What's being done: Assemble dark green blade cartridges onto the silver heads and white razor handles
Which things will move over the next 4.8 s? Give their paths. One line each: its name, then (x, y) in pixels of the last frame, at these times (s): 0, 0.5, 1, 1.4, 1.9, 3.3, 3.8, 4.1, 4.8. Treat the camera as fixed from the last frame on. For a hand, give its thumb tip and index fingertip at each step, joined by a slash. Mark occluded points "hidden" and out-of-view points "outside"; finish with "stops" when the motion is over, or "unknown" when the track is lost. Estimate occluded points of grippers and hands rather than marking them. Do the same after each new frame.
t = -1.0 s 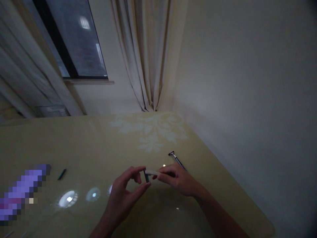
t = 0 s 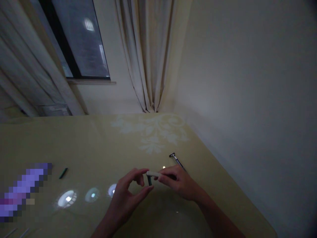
white toothbrush: (167, 177) (168, 178) (168, 176) (166, 179) (166, 177) (167, 178) (163, 184) (164, 184) (166, 179)
right hand: (157, 179)/(157, 185) (158, 180)/(158, 187) (159, 177)/(160, 185) (158, 179)/(159, 186) (157, 178)/(155, 182) (159, 180)/(153, 172) (158, 183)/(151, 175) (158, 184)/(152, 176) (159, 179)/(153, 172)

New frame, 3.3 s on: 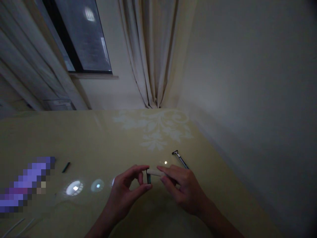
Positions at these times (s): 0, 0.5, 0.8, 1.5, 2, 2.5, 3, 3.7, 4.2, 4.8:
white toothbrush: (169, 177) (165, 183) (166, 183) (168, 178) (167, 176) (167, 177) (168, 177) (167, 179) (168, 177) (164, 178)
left hand: (150, 184)/(148, 168) (148, 182)/(147, 167) (148, 181)/(147, 166) (149, 181)/(147, 168) (148, 180)/(146, 166) (148, 178)/(146, 165) (147, 178)/(144, 164) (146, 177)/(144, 164) (147, 178)/(144, 165) (148, 180)/(145, 166)
right hand: (161, 179)/(155, 170) (160, 183)/(153, 174) (160, 183)/(153, 174) (161, 178)/(155, 170) (159, 175)/(154, 169) (157, 176)/(151, 172) (157, 177)/(153, 179) (159, 177)/(154, 176) (158, 178)/(153, 176) (158, 175)/(152, 173)

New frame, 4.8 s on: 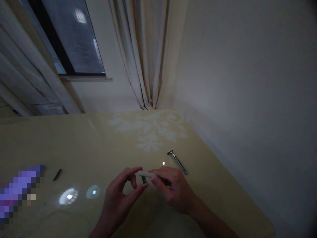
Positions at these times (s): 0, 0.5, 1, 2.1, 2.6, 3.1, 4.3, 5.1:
dark green blade cartridge: (144, 178) (142, 175) (141, 175) (143, 177) (142, 177) (150, 182) (146, 180) (146, 180)
white toothbrush: (160, 178) (157, 179) (160, 181) (163, 176) (166, 177) (166, 187) (166, 172) (166, 175)
left hand: (144, 181)/(141, 168) (143, 180)/(140, 167) (141, 180)/(138, 167) (144, 182)/(142, 169) (142, 181)/(145, 173) (148, 185)/(153, 177) (148, 187)/(147, 172) (149, 188)/(147, 173)
right hand: (153, 176)/(148, 174) (153, 177)/(148, 177) (153, 179)/(148, 178) (154, 177)/(148, 174) (153, 180)/(151, 175) (155, 185)/(151, 185) (157, 167)/(156, 180) (156, 177)/(159, 183)

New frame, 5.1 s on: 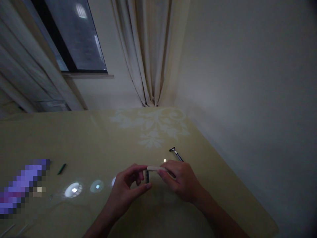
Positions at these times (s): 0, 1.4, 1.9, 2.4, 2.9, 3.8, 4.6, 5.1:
dark green blade cartridge: (147, 176) (152, 177) (152, 180) (147, 178) (142, 175) (139, 171) (142, 173) (139, 172)
white toothbrush: (167, 172) (164, 172) (164, 174) (165, 175) (167, 174) (161, 177) (160, 178) (162, 175)
left hand: (150, 184)/(148, 169) (149, 182)/(152, 171) (154, 185)/(151, 171) (149, 185)/(146, 170) (148, 183)/(145, 167) (144, 177)/(141, 164) stops
right hand: (158, 174)/(160, 180) (153, 178)/(154, 179) (151, 178)/(154, 181) (157, 173)/(156, 180) (157, 175)/(156, 179) (154, 179)/(156, 186) (153, 178)/(161, 187) (154, 176)/(157, 184)

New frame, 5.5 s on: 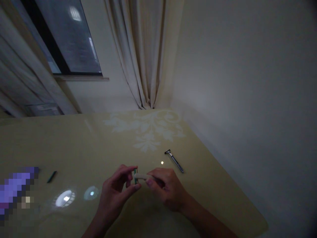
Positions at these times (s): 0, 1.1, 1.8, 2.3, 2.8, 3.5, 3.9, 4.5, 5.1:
dark green blade cartridge: (136, 177) (138, 179) (137, 176) (137, 175) (136, 175) (136, 175) (138, 175) (145, 174) (155, 167)
white toothbrush: (155, 179) (156, 177) (158, 174) (157, 176) (156, 180) (158, 179) (159, 173) (156, 175) (169, 159)
left hand: (139, 182)/(137, 168) (140, 185)/(138, 171) (140, 182)/(137, 168) (139, 181)/(136, 167) (138, 180)/(136, 167) (139, 180)/(136, 167) (140, 181)/(138, 167) (145, 180)/(144, 170) (146, 180)/(137, 160)
right hand: (148, 179)/(154, 189) (149, 175)/(156, 188) (149, 174)/(155, 186) (148, 176)/(158, 187) (148, 179)/(158, 190) (149, 178)/(157, 189) (150, 170)/(156, 182) (144, 181)/(149, 182) (165, 160)/(166, 162)

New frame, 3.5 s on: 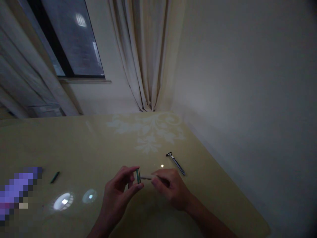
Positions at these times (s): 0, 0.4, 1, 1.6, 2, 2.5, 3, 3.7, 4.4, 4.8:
dark green blade cartridge: (138, 177) (140, 176) (147, 176) (157, 169) (162, 165) (168, 161) (168, 161) (168, 161) (166, 159) (163, 160)
white toothbrush: (160, 180) (161, 174) (159, 176) (171, 161) (171, 161) (185, 155) (182, 159) (184, 162) (181, 159) (179, 160)
left hand: (142, 182)/(139, 168) (142, 182)/(140, 169) (147, 182)/(146, 172) (149, 181)/(140, 162) (151, 187)/(152, 180) (144, 185)/(139, 201) (145, 188)/(135, 207) (151, 190)/(156, 186) (169, 164)/(164, 158) (164, 163)/(161, 158)
right hand: (151, 179)/(160, 191) (153, 171)/(158, 183) (146, 183)/(151, 184) (166, 162)/(168, 164) (166, 161)/(169, 162) (181, 150)/(180, 155) (177, 154)/(176, 156) (149, 174)/(139, 182) (173, 158)/(178, 156) (175, 159)/(177, 158)

